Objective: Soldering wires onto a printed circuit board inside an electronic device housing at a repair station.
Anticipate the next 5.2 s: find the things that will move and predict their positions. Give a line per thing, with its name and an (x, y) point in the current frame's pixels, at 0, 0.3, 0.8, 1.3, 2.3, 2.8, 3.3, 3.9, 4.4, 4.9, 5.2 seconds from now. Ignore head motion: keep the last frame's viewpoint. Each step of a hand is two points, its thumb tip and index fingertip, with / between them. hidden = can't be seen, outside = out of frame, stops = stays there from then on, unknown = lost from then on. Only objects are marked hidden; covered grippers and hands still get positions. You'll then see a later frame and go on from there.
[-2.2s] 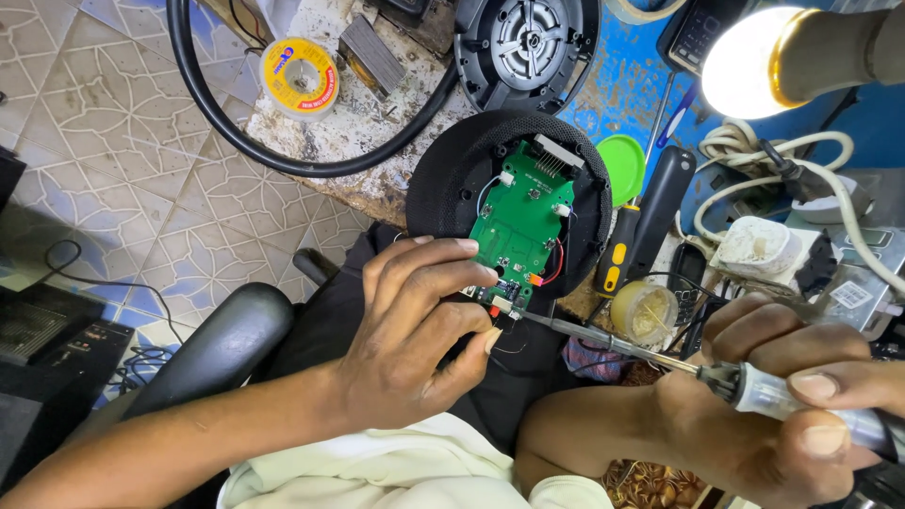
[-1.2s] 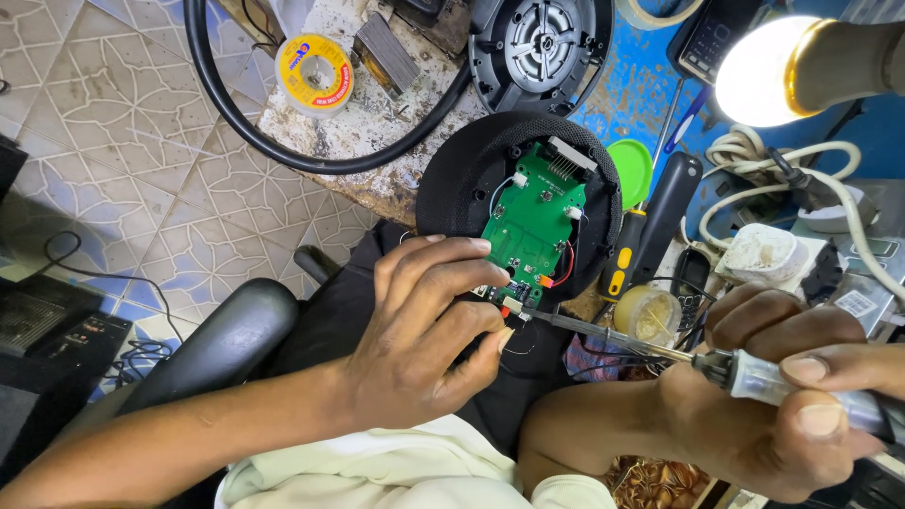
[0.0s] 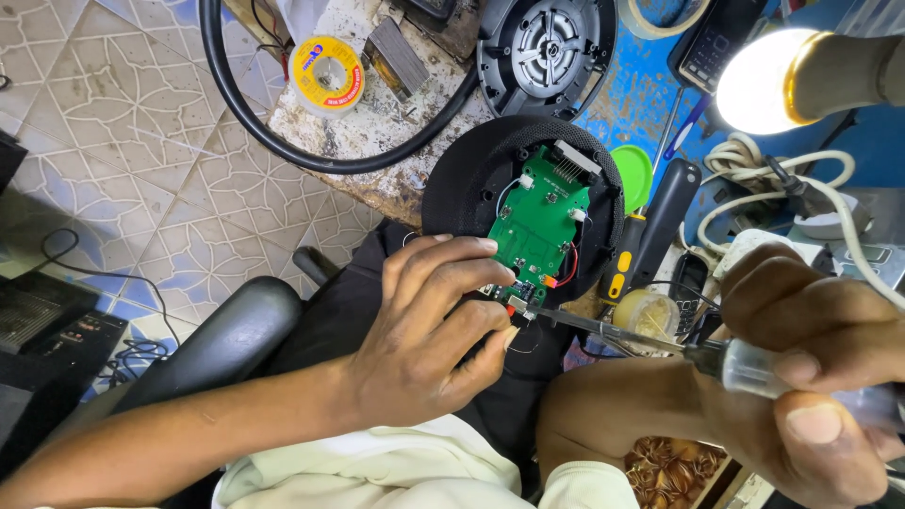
soldering iron with clear and black handle: (728, 363) (723, 358) (722, 355) (721, 354) (727, 352) (725, 351) (753, 312) (564, 160) (501, 134) (498, 140) (497, 159)
right hand: (814, 417)/(794, 377) (804, 408)/(791, 368) (806, 404)/(796, 363) (806, 400)/(793, 363) (814, 394)/(793, 360) (816, 395)/(796, 360) (848, 338)/(817, 306) (594, 183)/(616, 145) (520, 149)/(524, 109) (511, 155)/(518, 116) (516, 182)/(514, 150)

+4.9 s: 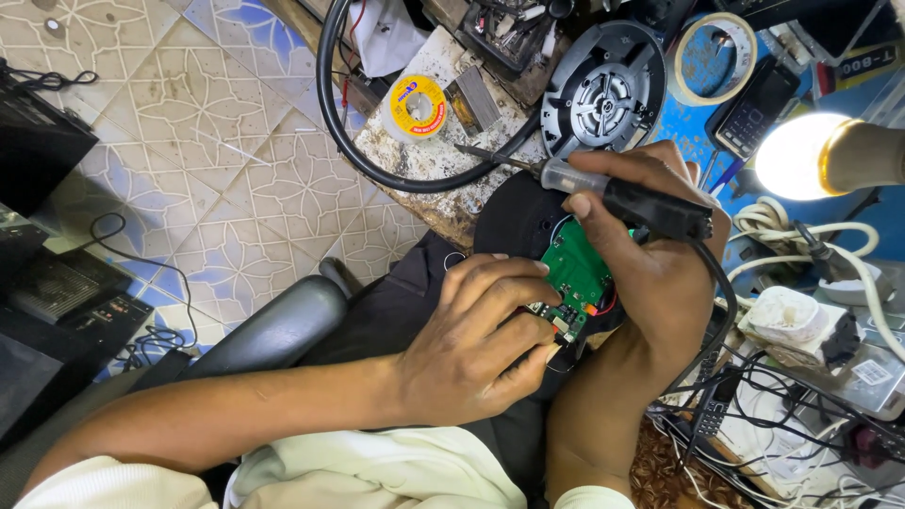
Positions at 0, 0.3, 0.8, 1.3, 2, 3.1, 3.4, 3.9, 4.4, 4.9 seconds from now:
soldering iron with clear and black handle: (560, 177) (561, 192) (541, 200) (532, 209) (528, 206) (524, 202) (521, 201) (782, 367) (785, 380) (768, 364)
right hand: (571, 191)/(580, 158) (577, 213)/(575, 186) (553, 234)/(545, 207) (544, 245)/(526, 226) (542, 245)/(526, 220) (537, 239)/(521, 214) (535, 240)/(517, 214) (848, 424)/(845, 396) (896, 395)/(836, 377) (870, 373)/(821, 364)

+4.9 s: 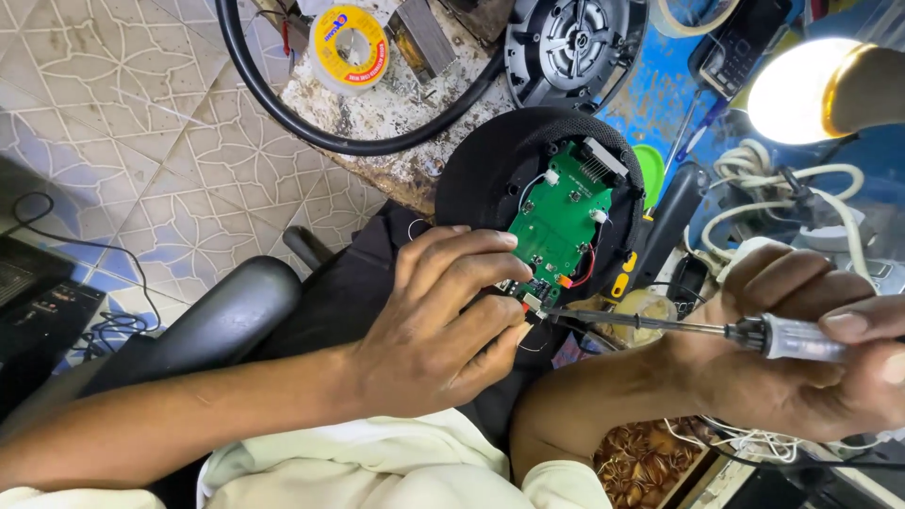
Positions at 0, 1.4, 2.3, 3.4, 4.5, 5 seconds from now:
soldering iron with clear and black handle: (768, 336) (755, 360) (755, 383) (750, 411) (738, 417) (732, 414)
right hand: (883, 348)/(824, 334) (875, 394)/(811, 367) (880, 430)/(819, 392) (870, 477)/(815, 424) (856, 482)/(806, 433) (841, 481)/(779, 428)

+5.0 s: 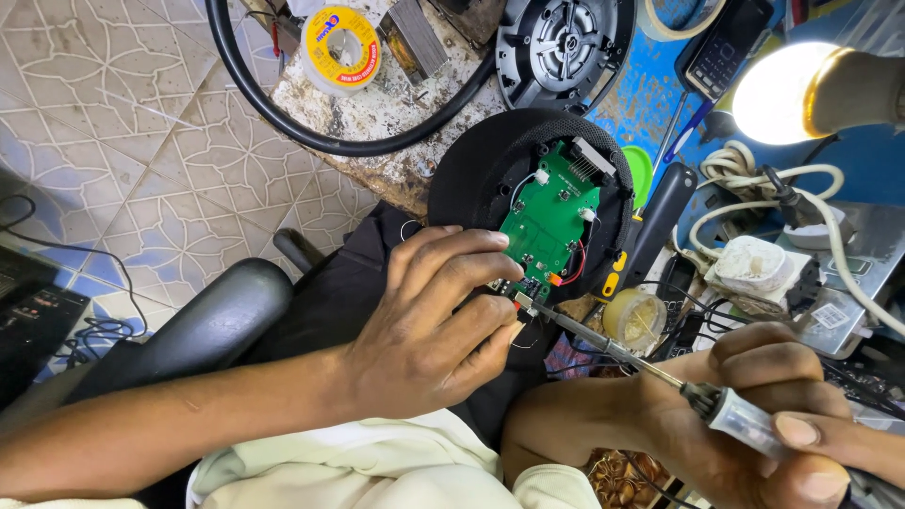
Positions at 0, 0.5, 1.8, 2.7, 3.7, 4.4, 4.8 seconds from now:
right hand: (825, 473)/(766, 424) (826, 477)/(765, 426) (830, 477)/(771, 429) (846, 480)/(785, 428) (833, 478)/(774, 426) stops

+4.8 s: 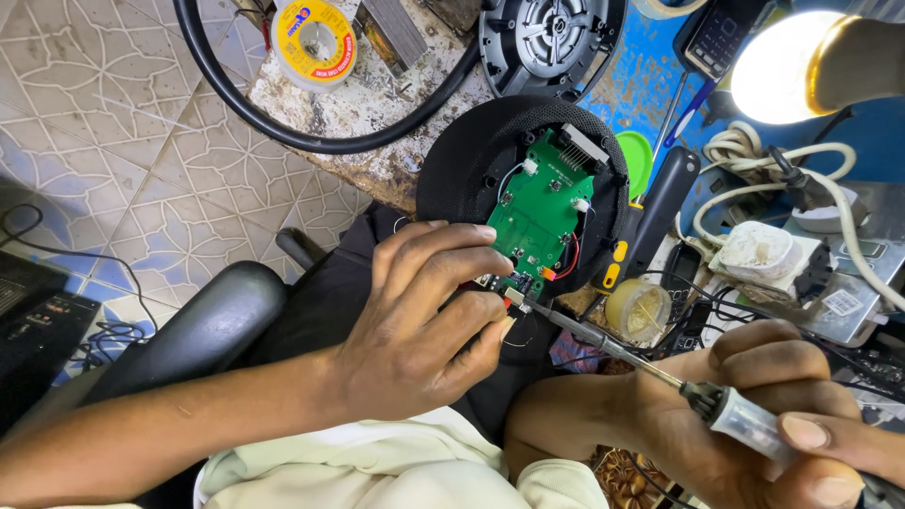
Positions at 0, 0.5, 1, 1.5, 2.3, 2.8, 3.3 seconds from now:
soldering iron with clear and black handle: (723, 410) (728, 418) (735, 424) (742, 429) (719, 421) (729, 426) (732, 426)
right hand: (842, 484)/(781, 423) (844, 496)/(785, 428) (849, 495)/(782, 441) (853, 501)/(788, 442) (834, 491)/(766, 436) (840, 494)/(777, 442) (843, 494)/(776, 441)

